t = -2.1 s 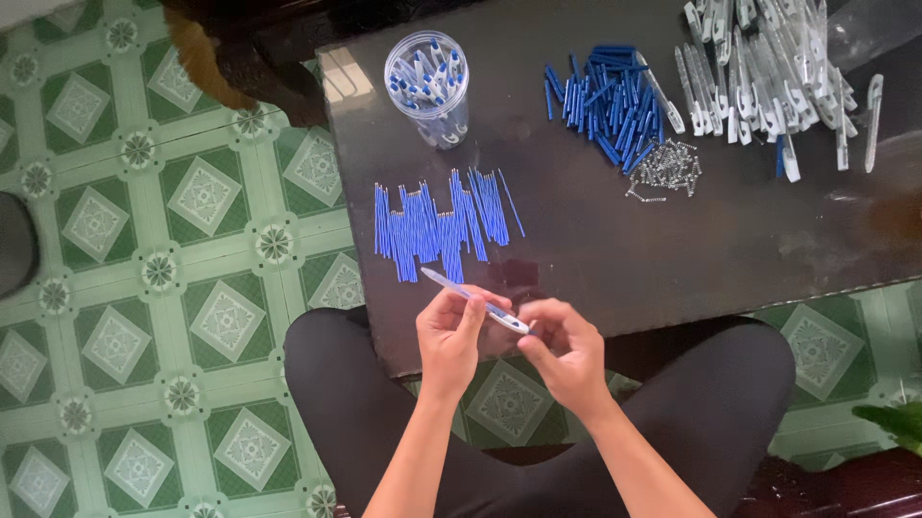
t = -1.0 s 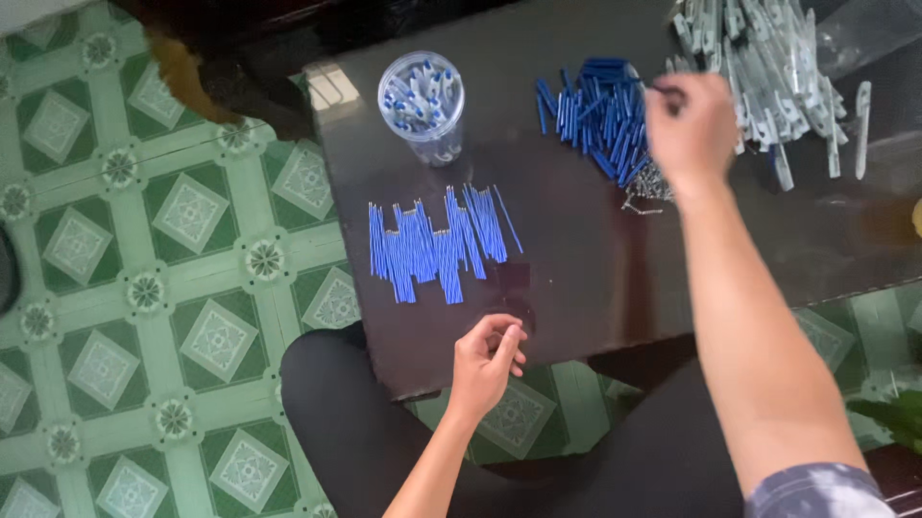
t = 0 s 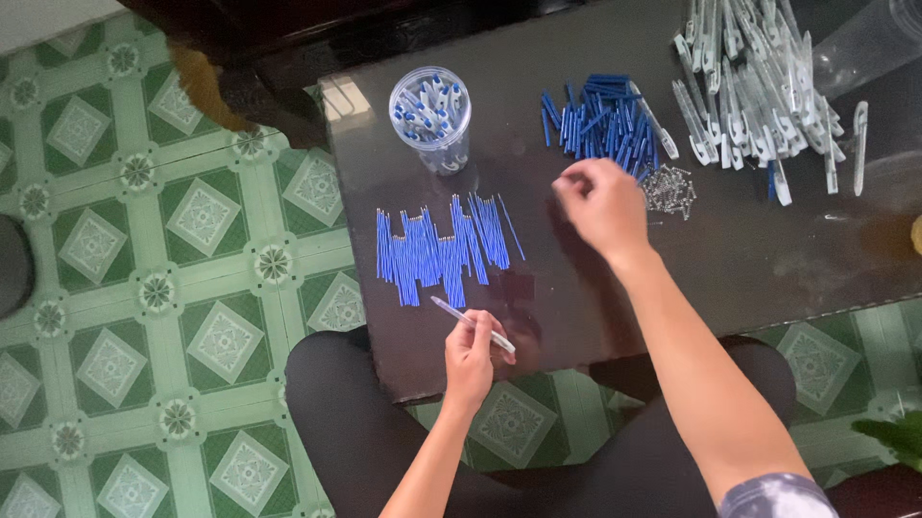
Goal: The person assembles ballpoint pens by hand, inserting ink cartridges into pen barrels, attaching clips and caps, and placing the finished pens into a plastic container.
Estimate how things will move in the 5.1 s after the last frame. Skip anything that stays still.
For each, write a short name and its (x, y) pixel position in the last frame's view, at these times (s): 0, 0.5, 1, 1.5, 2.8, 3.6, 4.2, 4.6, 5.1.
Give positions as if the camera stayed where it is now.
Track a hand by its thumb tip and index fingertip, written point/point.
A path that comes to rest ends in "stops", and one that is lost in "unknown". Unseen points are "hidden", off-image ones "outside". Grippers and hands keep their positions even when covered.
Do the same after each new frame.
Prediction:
clear pen barrel with white clip: (473, 324) (475, 310) (495, 280) (504, 276) (510, 290) (506, 287) (465, 289) (463, 291) (502, 311)
blue ink cartridge: (513, 227) (530, 244) (532, 250) (534, 250) (547, 297) (543, 294) (512, 330) (513, 331) (517, 322)
left hand: (480, 314)/(499, 331) (478, 310)/(497, 323) (512, 283)/(517, 290) (525, 287)/(526, 280) (544, 308)/(537, 301) (527, 294)/(530, 301) (467, 293)/(481, 276) (466, 297)/(480, 278) (505, 318)/(518, 304)
right hand: (557, 182)/(563, 180) (536, 272)/(542, 276) (540, 273)/(549, 277) (542, 280)/(547, 285) (583, 271)/(579, 260) (546, 285)/(534, 291) (522, 335)/(513, 351) (524, 338)/(515, 352) (566, 299)/(547, 313)

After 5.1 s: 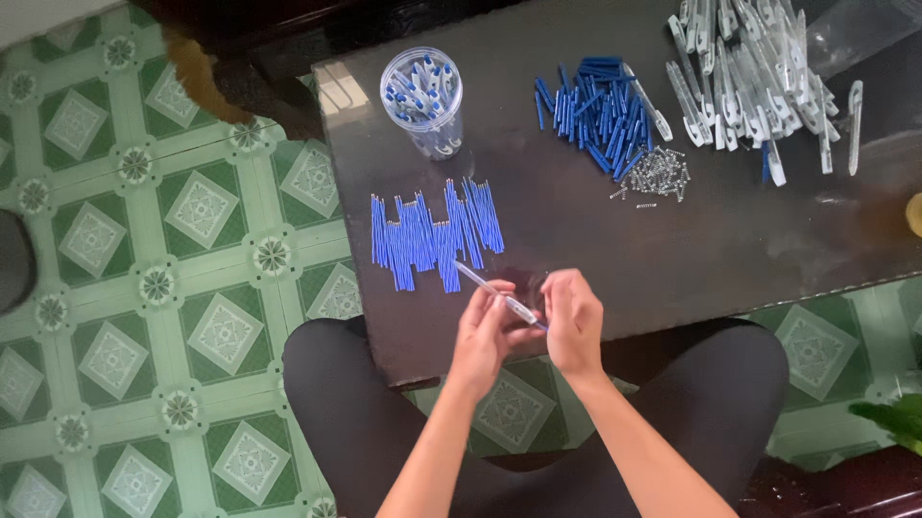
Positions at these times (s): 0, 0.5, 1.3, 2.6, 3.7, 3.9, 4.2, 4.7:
clear pen barrel with white clip: (497, 294) (452, 282) (432, 267) (453, 272) (508, 297) (492, 289) (484, 285) (492, 288)
blue ink cartridge: (511, 304) (476, 293) (460, 277) (474, 283) hidden hidden hidden hidden
dark blue pen plunger cap: hidden hidden (522, 295) (515, 305) (535, 309) (539, 310) (531, 306) (542, 288)
left hand: (500, 300)/(512, 286) (454, 286)/(461, 275) (436, 269)/(443, 260) (459, 279)/(467, 265) (526, 305)/(537, 301) (500, 291)/(511, 286) (492, 289)/(505, 285) (500, 290)/(512, 295)
right hand: (560, 279)/(540, 294) (576, 151)/(590, 149) (535, 309)/(537, 299) (531, 311)/(522, 301) (528, 308)/(534, 294) (555, 293)/(541, 296) (535, 302)/(531, 307) (532, 292)/(526, 282)

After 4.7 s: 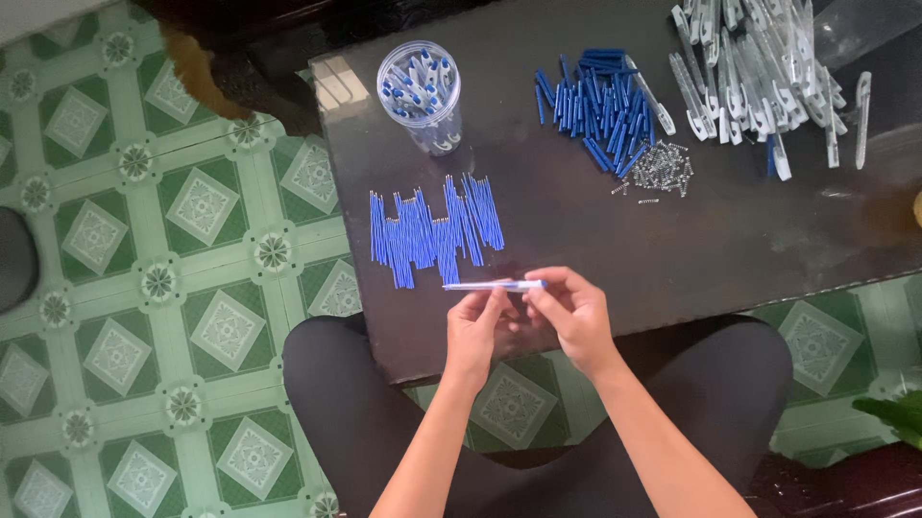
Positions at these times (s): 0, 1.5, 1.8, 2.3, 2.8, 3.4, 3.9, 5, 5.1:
clear pen barrel with white clip: hidden hidden hidden (691, 99) (580, 184) (470, 308) (471, 311) (488, 312) (487, 312)
blue ink cartridge: hidden hidden hidden hidden hidden hidden (498, 207) (510, 292) (510, 292)
blue ink cartridge: hidden hidden hidden hidden hidden hidden (500, 207) (518, 244) (518, 244)
left hand: (500, 287)/(512, 292) (520, 312)/(520, 304) (518, 314)/(519, 307) (519, 314)/(521, 306) (507, 301)/(512, 287) (467, 287)/(488, 292) (471, 289)/(489, 290) (508, 302)/(509, 302) (507, 300)/(509, 299)
right hand: (533, 290)/(527, 279) (479, 124)/(480, 80) (666, 105)/(665, 97) (697, 117)/(704, 119) (588, 201)/(592, 209) (489, 200)/(501, 198) (495, 206)/(501, 208) (616, 194)/(612, 191) (625, 195)/(622, 190)

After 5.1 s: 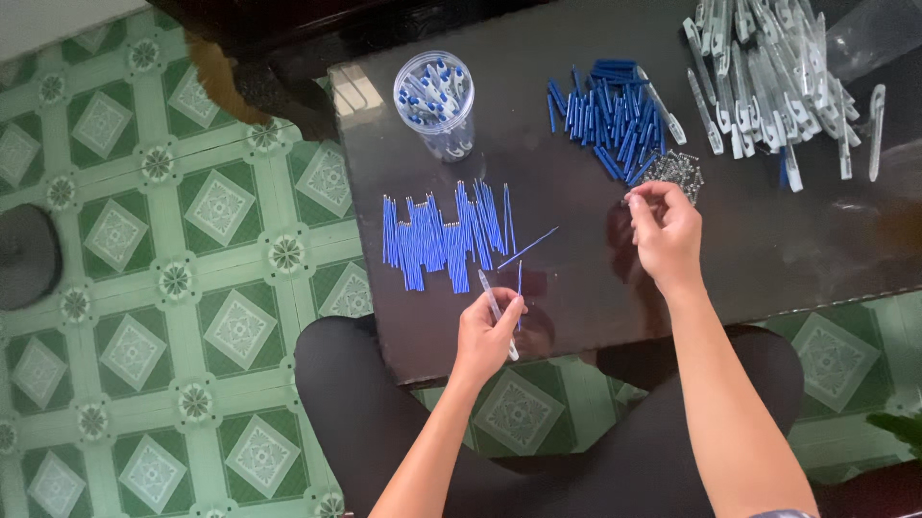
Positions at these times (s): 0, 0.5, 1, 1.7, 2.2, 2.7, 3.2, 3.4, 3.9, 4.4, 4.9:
clear pen barrel with white clip: (497, 315) (497, 315) (497, 314) (500, 315) (501, 317) (501, 318) (498, 317) (493, 314) (451, 297) (458, 297) (495, 305)
blue ink cartridge: (520, 295) (520, 295) (520, 295) (528, 297) (536, 301) (535, 302) (528, 300) (533, 301) (517, 348) (506, 336) (525, 312)
small metal spring: (631, 197) (642, 200) (632, 199) (582, 252) (561, 274) (561, 274) (544, 280) (547, 274) hidden hidden hidden
small metal spring: hidden (634, 213) (623, 203) (597, 203) stops
left hand: (518, 303)/(519, 303) (516, 304)/(519, 303) (516, 302)/(519, 303) (525, 309)/(524, 307) (531, 312)/(529, 307) (531, 313)/(528, 308) (529, 310)/(526, 306) (520, 306)/(516, 296) (425, 275)/(463, 280) (434, 276)/(469, 283) (491, 295)/(506, 297)
right hand: (637, 201)/(634, 197) (652, 197)/(649, 194) (635, 203)/(634, 199) (589, 250)/(586, 249) (568, 266)/(565, 265) (570, 266)/(567, 263) (535, 300)/(531, 297) (536, 297)/(532, 297) (517, 348)/(508, 348) (519, 344)/(506, 342) (548, 277)/(536, 288)

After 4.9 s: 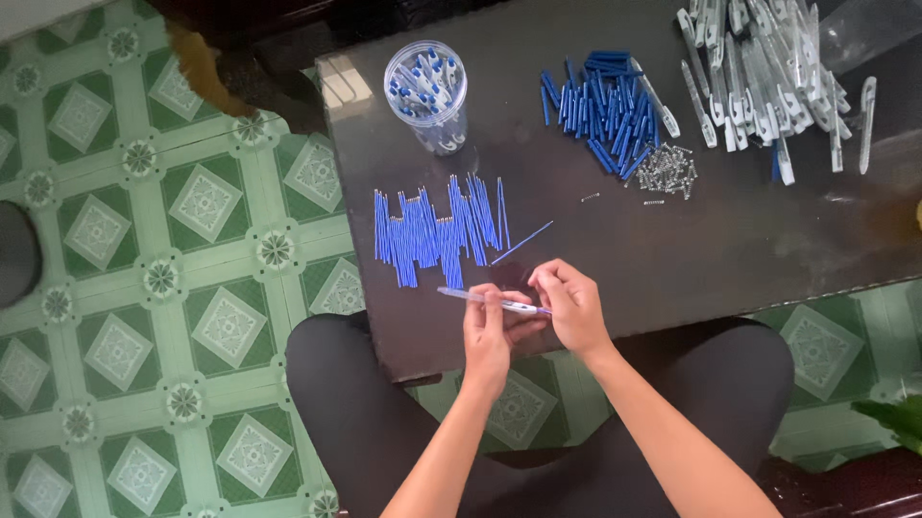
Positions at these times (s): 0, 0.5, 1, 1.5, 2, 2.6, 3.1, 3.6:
clear pen barrel with white clip: (488, 301) (458, 301) (436, 292) (437, 288) (455, 289) (465, 290) (509, 154) hidden
blue ink cartridge: (519, 308) (492, 307) (471, 295) (471, 294) (472, 294) hidden hidden hidden
dark blue pen plunger cap: hidden (619, 173) (530, 288) (524, 301) (511, 304) (510, 303) (580, 163) hidden
left hand: (484, 291)/(499, 293) (449, 293)/(464, 297) (427, 285)/(443, 288) (432, 283)/(447, 287) (453, 283)/(465, 288) (470, 282)/(483, 291) (477, 288)/(499, 284) (482, 290)/(494, 285)
right hand: (541, 273)/(529, 284) (602, 173)/(608, 170) (544, 299)/(534, 287) (541, 306)/(529, 302) (525, 306)/(516, 299) (511, 303)/(508, 296) (538, 171)/(536, 145) (537, 115)/(529, 110)

